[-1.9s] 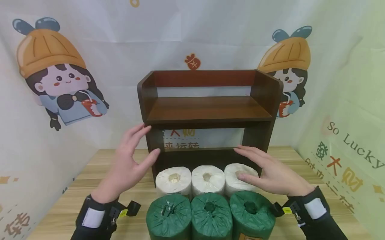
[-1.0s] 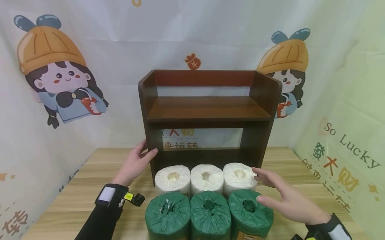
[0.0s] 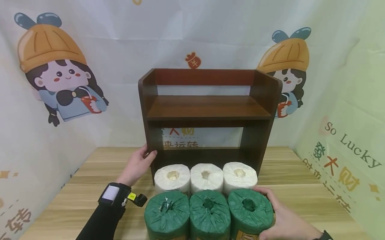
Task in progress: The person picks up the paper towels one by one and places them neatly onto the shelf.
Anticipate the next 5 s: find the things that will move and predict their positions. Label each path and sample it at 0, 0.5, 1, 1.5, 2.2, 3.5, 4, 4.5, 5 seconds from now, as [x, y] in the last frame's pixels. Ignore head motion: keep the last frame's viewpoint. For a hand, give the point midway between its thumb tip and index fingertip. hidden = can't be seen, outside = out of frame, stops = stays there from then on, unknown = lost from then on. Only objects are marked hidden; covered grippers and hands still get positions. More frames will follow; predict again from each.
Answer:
green-wrapped paper roll: [250, 217] [251, 217] [251, 217] [253, 216] [257, 214] [256, 163] [254, 125] [251, 104] [249, 100]
right hand: [246, 202] [246, 203] [244, 202] [246, 201] [250, 199] [252, 150] [251, 115] [249, 95] [250, 91]

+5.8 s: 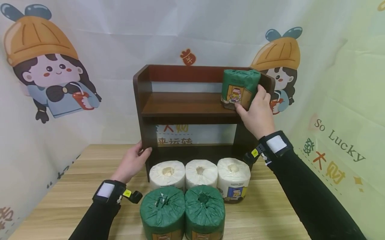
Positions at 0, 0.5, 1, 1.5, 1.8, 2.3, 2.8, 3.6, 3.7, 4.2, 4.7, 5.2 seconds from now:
right hand: [239, 96] [240, 95] [241, 97] [235, 114] [229, 131] [215, 166] [209, 190] [205, 203] [205, 204] stops

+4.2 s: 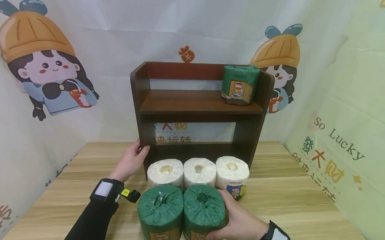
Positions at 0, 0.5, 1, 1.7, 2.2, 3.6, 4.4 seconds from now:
green-wrapped paper roll: [204, 213] [204, 215] [206, 215] [207, 216] [206, 216] [215, 189] [216, 130]
right hand: [202, 205] [202, 204] [203, 205] [204, 204] [202, 204] [211, 176] [211, 122]

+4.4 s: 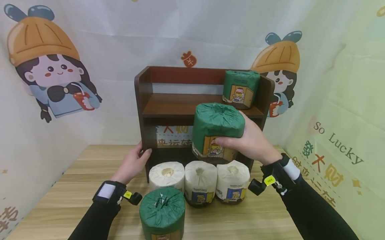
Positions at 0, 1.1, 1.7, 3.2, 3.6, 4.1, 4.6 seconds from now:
green-wrapped paper roll: [217, 133] [214, 98] [211, 92] [209, 89] stops
right hand: [212, 125] [216, 93] [212, 101] [217, 109] [210, 134] [189, 168] [176, 189]

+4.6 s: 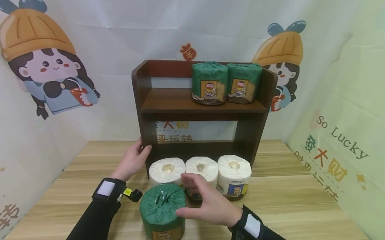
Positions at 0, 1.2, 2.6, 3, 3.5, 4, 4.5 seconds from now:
green-wrapped paper roll: [163, 213] [165, 214] [167, 215] [169, 213] [171, 210] [173, 204] [175, 176]
right hand: [177, 186] [167, 205] [170, 203] [171, 201] [173, 196] [175, 188] [177, 161]

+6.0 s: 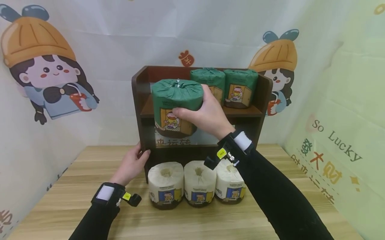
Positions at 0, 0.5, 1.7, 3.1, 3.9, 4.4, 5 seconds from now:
green-wrapped paper roll: [176, 108] [176, 104] [171, 94] [166, 89] stops
left hand: [149, 143] [148, 142] [148, 142] [148, 142] [146, 142] [150, 149] [162, 165]
right hand: [180, 100] [183, 95] [179, 100] [172, 112] [183, 116] [219, 118] [246, 134]

